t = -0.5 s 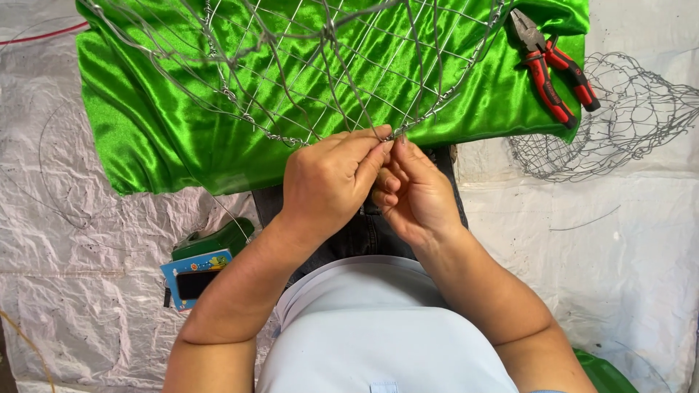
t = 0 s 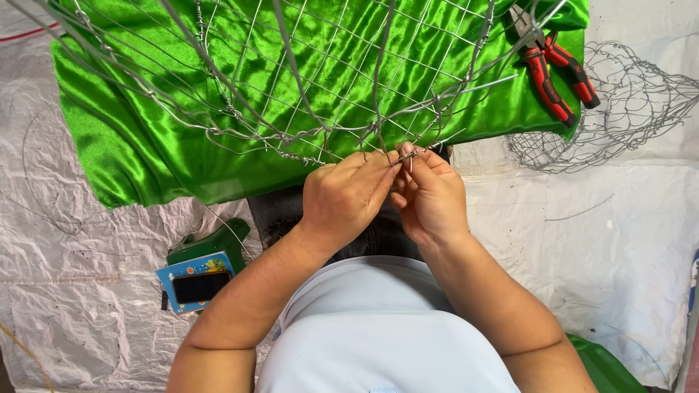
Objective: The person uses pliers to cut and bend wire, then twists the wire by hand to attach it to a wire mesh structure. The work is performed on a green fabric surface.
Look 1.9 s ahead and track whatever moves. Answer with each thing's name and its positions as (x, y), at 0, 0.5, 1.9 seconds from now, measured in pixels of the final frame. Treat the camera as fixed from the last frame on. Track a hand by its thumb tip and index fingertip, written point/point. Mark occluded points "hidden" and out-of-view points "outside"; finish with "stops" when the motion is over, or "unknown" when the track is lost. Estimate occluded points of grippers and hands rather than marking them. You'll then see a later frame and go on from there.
large wire mesh basket: (322, 74) (305, 79) (317, 73)
left hand: (394, 167)/(396, 159) (394, 166)/(399, 158) (386, 150)/(391, 145)

